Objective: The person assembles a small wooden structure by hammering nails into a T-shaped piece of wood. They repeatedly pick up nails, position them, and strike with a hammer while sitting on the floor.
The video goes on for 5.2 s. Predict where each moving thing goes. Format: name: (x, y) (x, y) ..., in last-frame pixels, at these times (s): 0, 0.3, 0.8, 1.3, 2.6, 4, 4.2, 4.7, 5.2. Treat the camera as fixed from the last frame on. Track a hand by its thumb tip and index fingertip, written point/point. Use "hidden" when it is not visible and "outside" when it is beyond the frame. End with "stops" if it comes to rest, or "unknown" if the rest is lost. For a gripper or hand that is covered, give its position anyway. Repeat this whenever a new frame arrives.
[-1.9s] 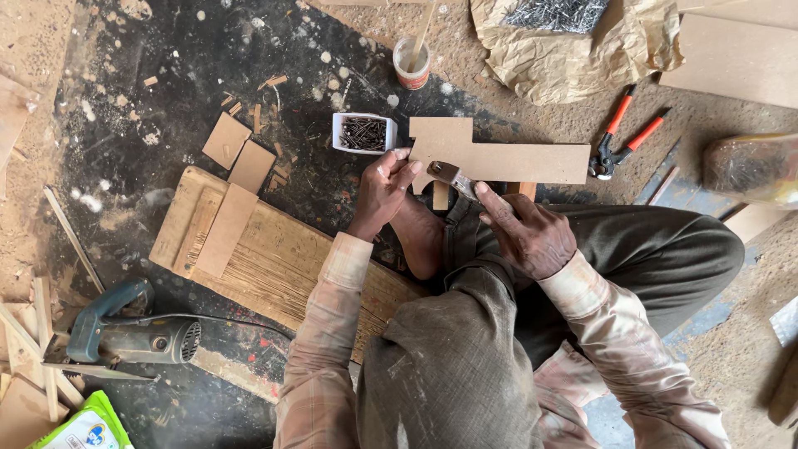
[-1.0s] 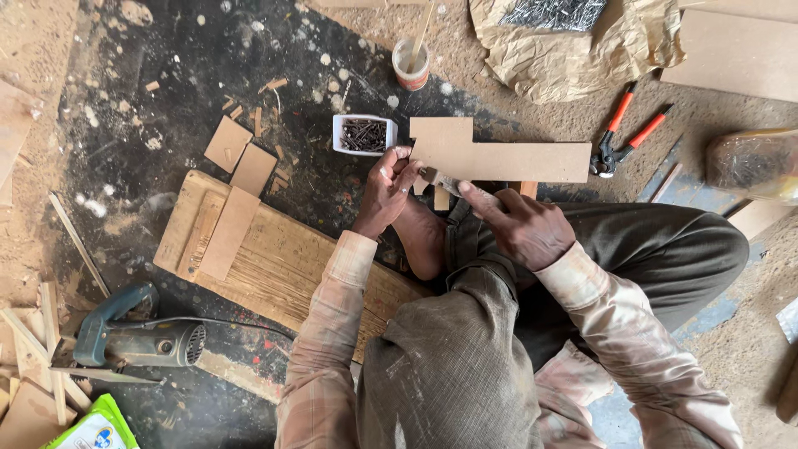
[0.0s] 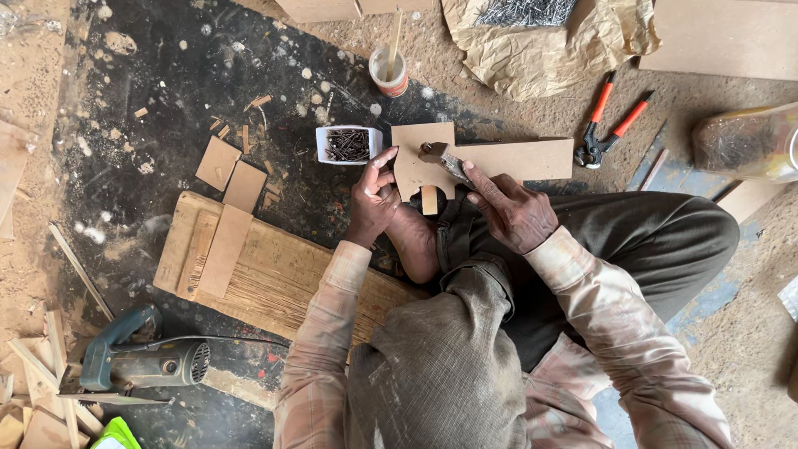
small hammer: (455, 167) (453, 170) (440, 190) (436, 186) (432, 185) (586, 113) (568, 110) stops
orange-handled pincers: (606, 126) (606, 126) (606, 126) (606, 126) (606, 126) (606, 126) (606, 126) (618, 119) (560, 138)
left hand: (399, 188)/(393, 147) (399, 187)/(391, 149) (400, 187)/(392, 149) (398, 185)/(392, 146) (406, 183)/(393, 147) (403, 191)/(393, 152) (411, 185)/(394, 151) (406, 187)/(388, 149) (404, 185)/(406, 158)
right hand: (471, 202)/(467, 163) (470, 204)/(464, 166) (474, 218)/(449, 185) (473, 217)/(449, 186) (478, 217)/(448, 185) (574, 125)/(577, 125) (591, 128)/(606, 126) (590, 133)/(623, 127) (595, 115)/(562, 107)

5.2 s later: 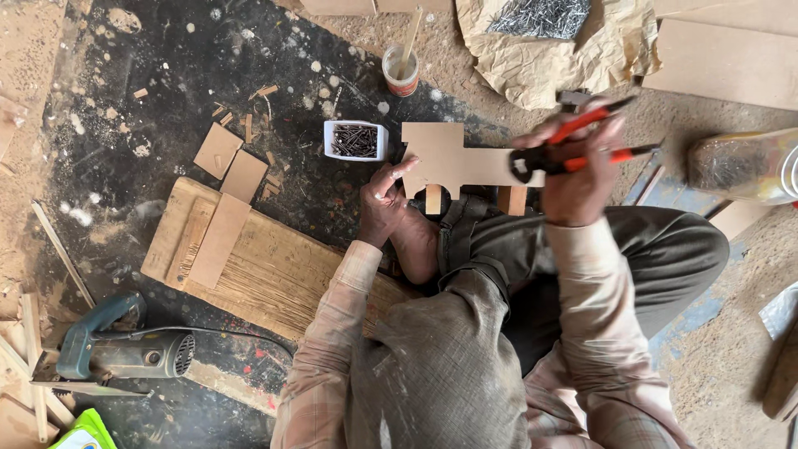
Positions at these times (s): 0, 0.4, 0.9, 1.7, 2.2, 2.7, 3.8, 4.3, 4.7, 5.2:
orange-handled pincers: (571, 146) (458, 160) (439, 174) (442, 184) (462, 167) (443, 177) (659, 133) (636, 146) (650, 159) (646, 155)
T-shaped wooden structure: (470, 163) (489, 163) (491, 166) (496, 166) (480, 164) (490, 166) (475, 164) stops
left hand: (409, 185)/(414, 157) (404, 186)/(411, 156) (405, 186)/(407, 169) (409, 194)/(408, 161) (413, 183)/(409, 153) (416, 183)/(411, 159) (414, 181)/(411, 156) (435, 178)/(417, 148) (606, 187)/(618, 144) (616, 181)/(645, 145)
right hand: (611, 125)/(577, 115) (486, 150)/(460, 148) (437, 180)/(427, 164) (420, 184)/(417, 163) (472, 141)/(458, 140) (427, 173)/(416, 166) (776, 108)/(717, 94) (748, 119)/(703, 112) (793, 133)/(744, 127) outside/(742, 122)

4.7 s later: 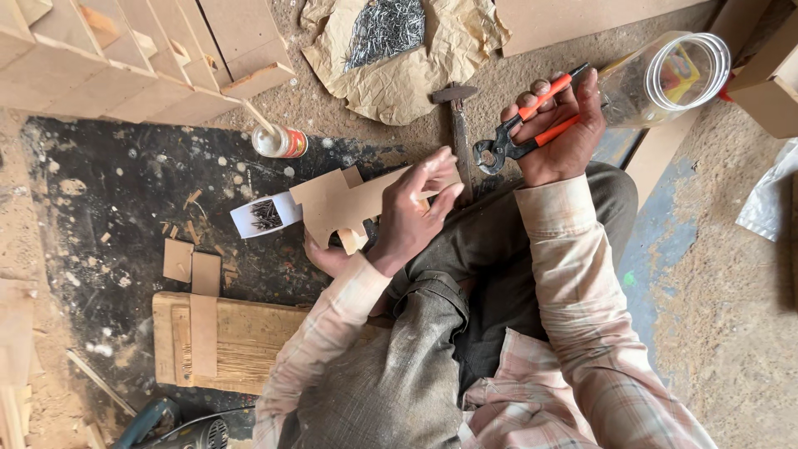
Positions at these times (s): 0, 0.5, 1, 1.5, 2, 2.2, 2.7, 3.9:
orange-handled pincers: (524, 128) (508, 132) (512, 130) (461, 136) (473, 143) stops
T-shaped wooden structure: (362, 200) (362, 200) (361, 194) (359, 198) (344, 195) (337, 202) (325, 207) (325, 207)
small nail: (479, 162) (461, 172) (438, 169) (419, 167) (402, 165) (398, 173) (383, 181) hidden
left hand: (457, 187)/(445, 148) (469, 176)/(474, 137) (425, 167)/(423, 159) (424, 170)/(414, 166) (405, 166)/(392, 164) (400, 176)/(386, 172) (387, 185)/(377, 179) (383, 178)/(388, 165)
right hand: (600, 73)/(561, 82) (602, 71)/(543, 85) (528, 75)/(508, 98) (458, 134)/(458, 121) (440, 171)/(426, 141) (437, 179)/(422, 151) (416, 191)/(400, 167) (443, 158)/(458, 127)

